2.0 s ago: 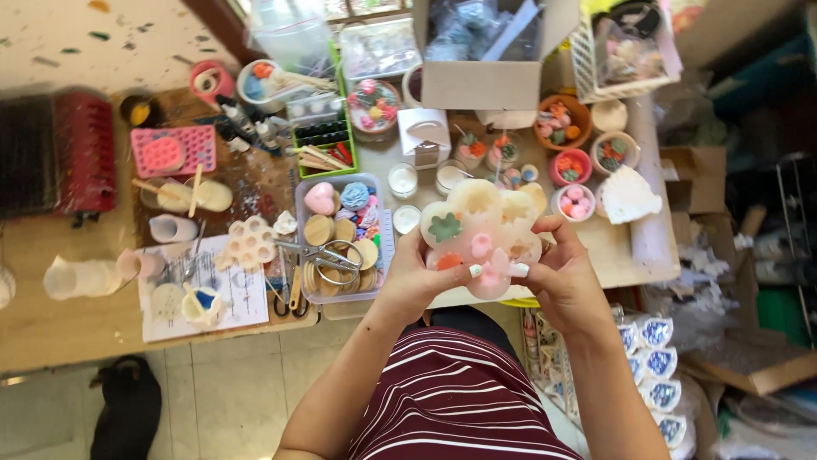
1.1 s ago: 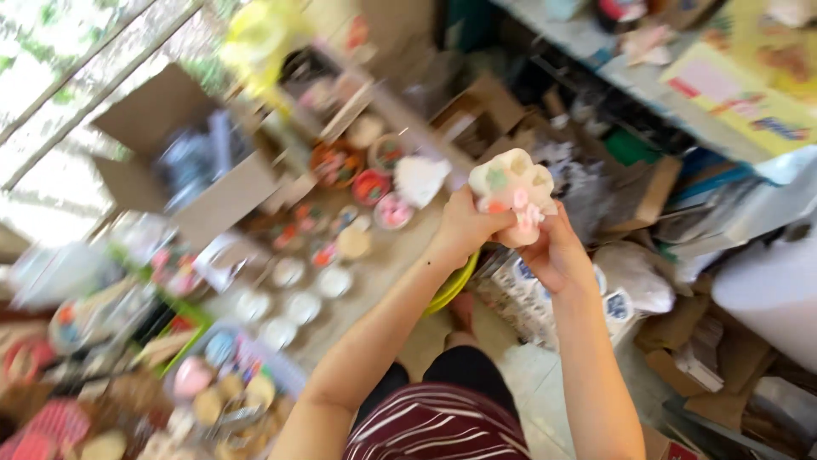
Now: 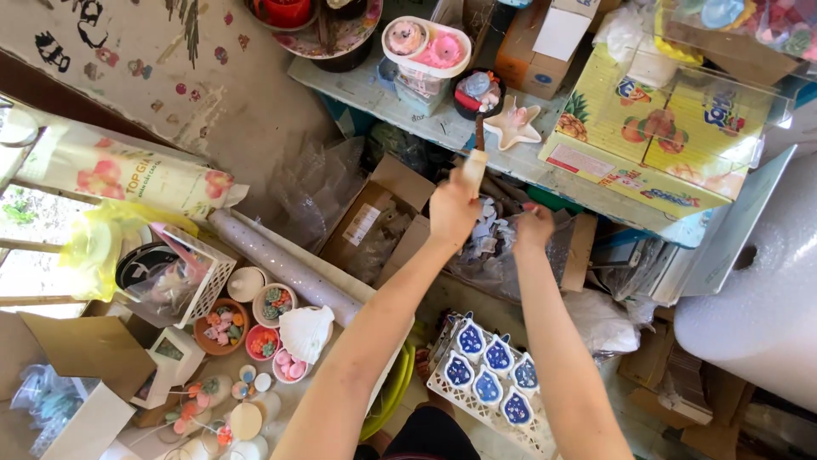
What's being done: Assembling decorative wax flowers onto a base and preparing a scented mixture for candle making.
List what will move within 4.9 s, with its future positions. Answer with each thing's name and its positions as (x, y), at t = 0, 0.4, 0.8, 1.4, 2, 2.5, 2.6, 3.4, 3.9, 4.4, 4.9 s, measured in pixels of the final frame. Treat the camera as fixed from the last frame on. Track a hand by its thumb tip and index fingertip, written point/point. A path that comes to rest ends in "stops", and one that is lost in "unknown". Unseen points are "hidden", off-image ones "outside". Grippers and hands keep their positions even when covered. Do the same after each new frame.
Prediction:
flower-shaped silicone mold: (474, 172) (469, 169) (477, 161) (430, 206) (222, 406) outside outside outside outside outside outside
pink wax flower: (458, 228) (481, 188) (468, 203) (442, 232) (264, 437) outside outside hidden hidden hidden outside
small pink wax flower: (448, 212) (472, 173) (458, 187) (431, 213) (233, 420) outside outside outside outside outside outside
green wax succulent: (425, 200) (451, 162) (465, 164) (395, 210) (185, 437) outside outside outside outside outside outside
left hand: (475, 199)/(464, 185) (469, 188)/(458, 170) (479, 191)/(457, 162) (421, 241)/(405, 202) outside/(165, 429) outside outside outside outside outside outside
right hand: (527, 208)/(520, 208) (542, 203)/(548, 189) (493, 184)/(502, 179) (460, 236)/(456, 215) (298, 388)/(287, 373) outside outside outside outside outside outside

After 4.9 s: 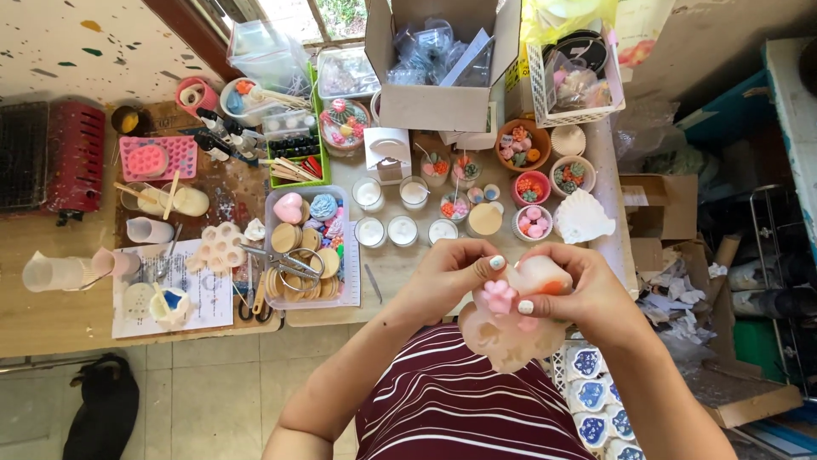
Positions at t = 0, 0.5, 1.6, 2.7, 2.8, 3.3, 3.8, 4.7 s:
flower-shaped silicone mold: (514, 316) (512, 298) (500, 309) (485, 343) (483, 345) (486, 352) (486, 360) (474, 349)
pink wax flower: (498, 296) (502, 280) (489, 288) (489, 310) (488, 311) (492, 328) (487, 323) (468, 325)
small pink wax flower: (526, 323) (519, 301) (504, 318) (489, 340) (488, 342) (490, 355) (487, 360) hidden
green wax succulent: (572, 283) (554, 306) (540, 319) (516, 366) (515, 366) (517, 373) (516, 389) hidden
left hand: (500, 264)/(505, 273) (496, 281)/(491, 268) (466, 258)/(484, 271) (482, 285)/(494, 299) (480, 288)/(493, 299) (483, 300)/(498, 313) (486, 309)/(496, 319) (470, 292)/(477, 304)
right hand: (523, 307)/(522, 265) (518, 278)/(520, 251) (519, 291)/(507, 262) (492, 323)/(481, 294) (493, 319)/(483, 289) (508, 341)/(495, 296) (497, 338)/(490, 312) (478, 343)/(470, 323)

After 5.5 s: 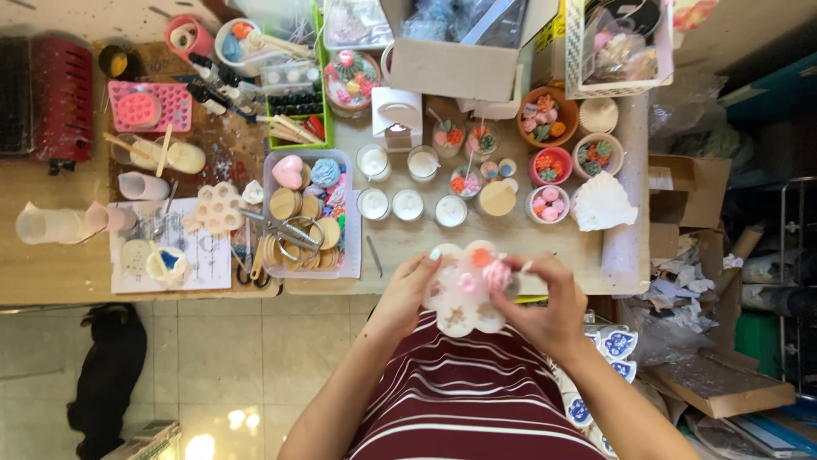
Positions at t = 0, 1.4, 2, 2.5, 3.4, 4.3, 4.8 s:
flower-shaped silicone mold: (467, 289) (482, 267) (489, 263) (517, 279) (571, 268) (580, 258) (571, 273)
small pink wax flower: (467, 282) hidden hidden (520, 278) (567, 278) stops
green wax succulent: hidden hidden hidden (550, 277) (605, 254) (621, 249) (603, 256)
left hand: (435, 256)/(453, 260) (460, 236)/(472, 232) (486, 257)/(477, 251) (496, 253)/(492, 252) (556, 268)/(541, 229) (560, 244)/(561, 235) (564, 247)/(559, 245)
right hand: (492, 284)/(529, 260) (486, 271)/(488, 245) (502, 277)/(504, 251) (598, 289)/(604, 277) (595, 277)/(604, 243) (568, 278)/(587, 263) (687, 312)/(712, 305)

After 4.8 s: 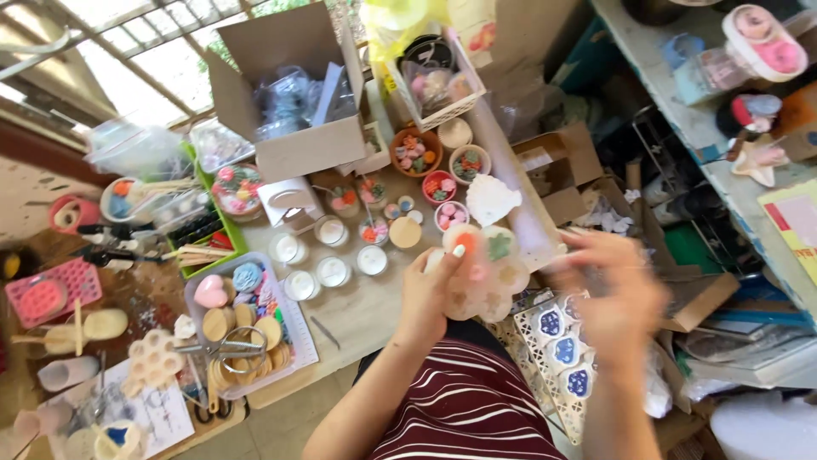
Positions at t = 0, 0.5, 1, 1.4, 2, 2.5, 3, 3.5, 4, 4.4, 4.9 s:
flower-shaped silicone mold: (480, 271) (510, 255) (485, 260) (482, 247) (475, 254) (462, 255) (447, 264) (442, 272) (447, 267) (453, 258) (390, 291)
small pink wax flower: (479, 272) (481, 270) (484, 268) (477, 262) (472, 264) (455, 262) (448, 277) (446, 280) (450, 279) (468, 281) (490, 236)
green wax succulent: (498, 247) (527, 237) (509, 233) (500, 227) (489, 226) (482, 224) (479, 241) (472, 239) (466, 238) (465, 228) (392, 261)
left hand: (463, 252)/(463, 251) (496, 258)/(484, 239) (460, 253)/(466, 235) (460, 249)/(450, 228) (445, 250)/(455, 229) (430, 246)/(436, 226) (437, 251)/(446, 241) (436, 252)/(435, 240) (432, 253)/(424, 241) (430, 246)/(422, 238) (367, 282)/(366, 273)
right hand: (565, 266)/(574, 253) (516, 270)/(523, 239) (522, 257)/(505, 233) (486, 268)/(494, 235) (506, 253)/(490, 222) (473, 279)/(493, 225) (461, 286)/(446, 259) (463, 294)/(444, 262) (464, 286)/(455, 267) (476, 292)/(476, 276) (509, 226)/(486, 240)

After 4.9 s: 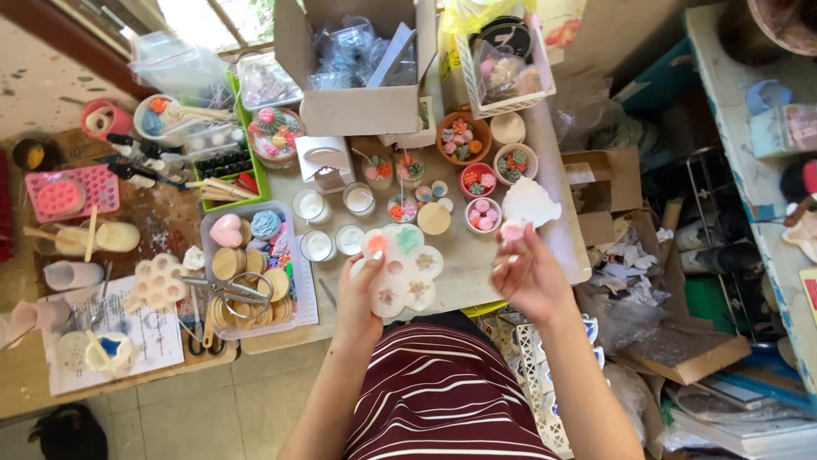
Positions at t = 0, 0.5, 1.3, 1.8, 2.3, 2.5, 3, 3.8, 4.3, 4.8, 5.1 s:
flower-shaped silicone mold: (398, 268) (388, 283) (429, 276) (432, 334) (438, 289) (452, 304) (449, 323) (452, 330) (460, 325) (458, 308) (452, 312)
small pink wax flower: (512, 231) (486, 190) (483, 175) stops
green wax succulent: (406, 239) (396, 251) (451, 249) (442, 301) (434, 266) (431, 281) (438, 290) (440, 298) (450, 293) (440, 289) (437, 292)
left hand: (377, 255)/(376, 246) (363, 269)/(361, 262) (377, 246)/(398, 238) (429, 314)/(420, 290) (429, 285)/(420, 266) (435, 288)/(431, 271) (431, 288)/(444, 283) (431, 299)/(437, 291) (430, 297)/(438, 293) (419, 269)/(431, 275) (410, 269)/(418, 277)
right hand: (532, 224)/(505, 235) (492, 183)/(486, 193) (475, 227)/(456, 233) (458, 294)/(447, 278) (465, 275)/(452, 251) (450, 294)/(455, 261) (462, 312)/(459, 267) (470, 310)/(457, 278) (483, 291)/(465, 271) (477, 297)/(468, 269) (476, 296)/(466, 272)

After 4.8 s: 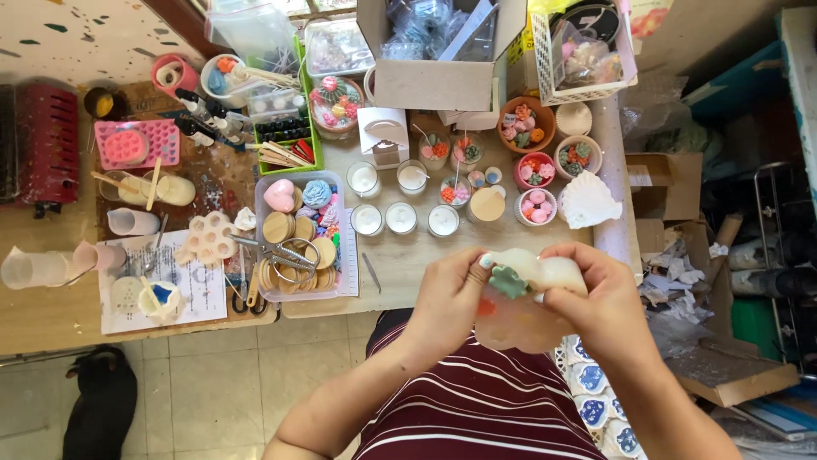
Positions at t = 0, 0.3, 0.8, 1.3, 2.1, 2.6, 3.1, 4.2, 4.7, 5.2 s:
flower-shaped silicone mold: (526, 302) (520, 305) (519, 322) (507, 312) (486, 330) (449, 307) (433, 284) (536, 288) (547, 270) (525, 281)
green wax succulent: (508, 281) (505, 283) (508, 296) (508, 300) (570, 260) (494, 228) (509, 237) hidden hidden hidden
left hand: (493, 258)/(501, 266) (485, 256)/(490, 266) (493, 265)/(493, 276) (484, 270)/(498, 281) (463, 276)/(474, 281) (420, 266)/(432, 269) (391, 253)/(408, 256) (507, 253)/(509, 260) (518, 241)/(528, 250) (511, 238)/(525, 254)
right hand: (546, 293)/(538, 264) (545, 292)/(535, 267) (551, 294)/(527, 275) (526, 292)/(525, 243) (545, 298)/(535, 259) (549, 248)/(543, 231) (500, 250)/(524, 237) (627, 308)/(636, 299) (534, 279)/(551, 253) (531, 286)/(538, 264)

